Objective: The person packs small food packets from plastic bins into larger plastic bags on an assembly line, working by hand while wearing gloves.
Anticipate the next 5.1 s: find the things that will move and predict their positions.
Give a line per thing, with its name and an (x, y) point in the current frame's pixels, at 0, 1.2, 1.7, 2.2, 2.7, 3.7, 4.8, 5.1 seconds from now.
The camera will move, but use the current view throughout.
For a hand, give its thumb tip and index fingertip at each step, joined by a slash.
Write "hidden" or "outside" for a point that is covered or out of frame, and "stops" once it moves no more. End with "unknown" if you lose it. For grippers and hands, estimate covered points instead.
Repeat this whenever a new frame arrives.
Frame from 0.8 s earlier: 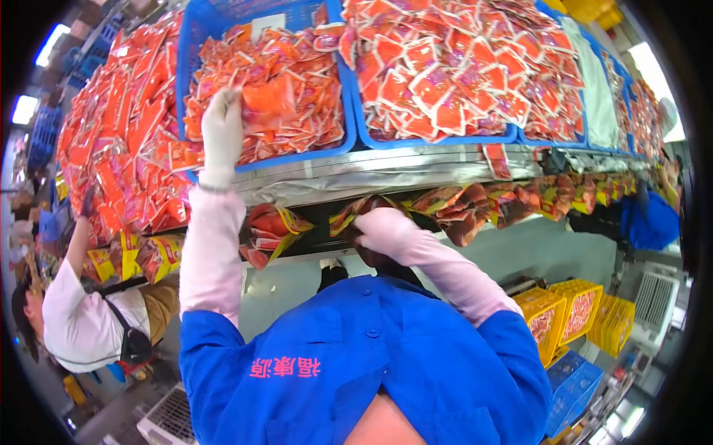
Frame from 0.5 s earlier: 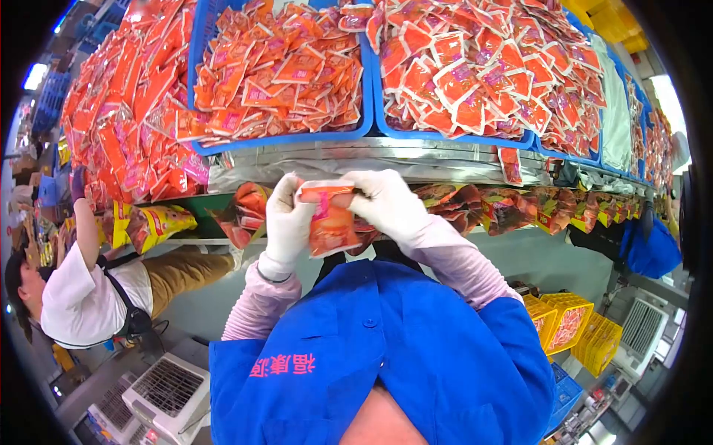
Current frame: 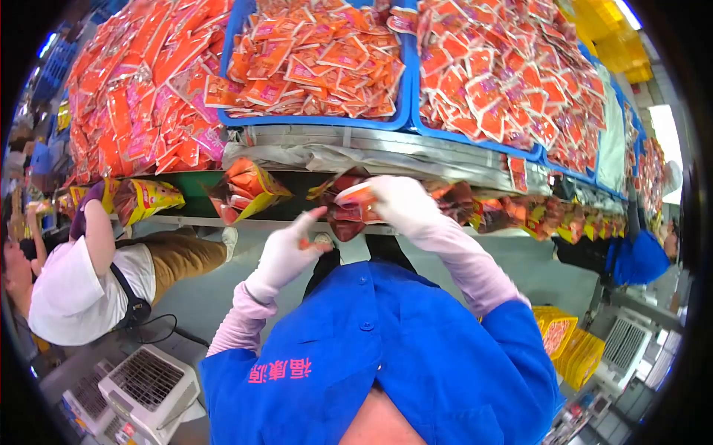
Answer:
small red white-edged food packet: hidden hidden hidden hidden hidden hidden (471, 77) (418, 143)
yellow and red plastic bag: hidden (452, 189) (452, 189) (452, 189) (321, 200) (264, 194) hidden hidden
left hand: (324, 245)/(321, 224) (334, 226)/(334, 221) (326, 166)/(321, 157) (335, 50)/(334, 48) (311, 235)/(301, 220) (336, 204)/(340, 194) (310, 72)/(304, 64) (337, 217)/(351, 211)
right hand: (364, 209)/(351, 196) (452, 118)/(439, 103) (391, 158)/(390, 153) (506, 111)/(513, 111) (315, 220)/(317, 212) (398, 186)/(390, 171) (451, 97)/(454, 88) (414, 156)/(404, 138)

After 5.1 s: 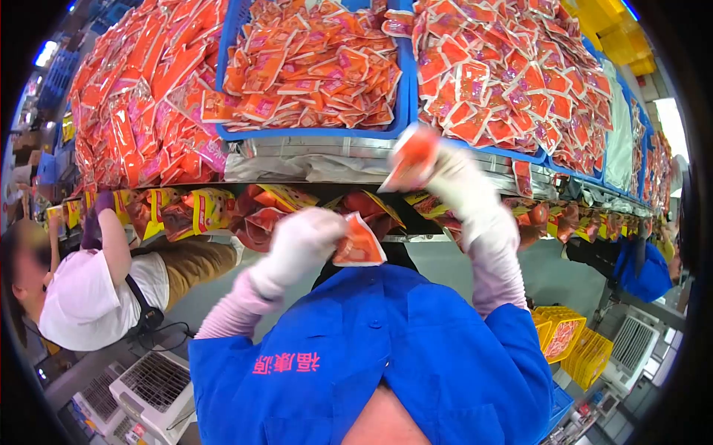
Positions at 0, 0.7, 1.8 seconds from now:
yellow and red plastic bag: hidden (416, 214) (341, 200)
left hand: (332, 234)/(345, 228) (310, 106)/(305, 97) (328, 243)/(325, 245)
right hand: (406, 173)/(396, 153) (424, 136)/(424, 126) (328, 222)/(331, 222)

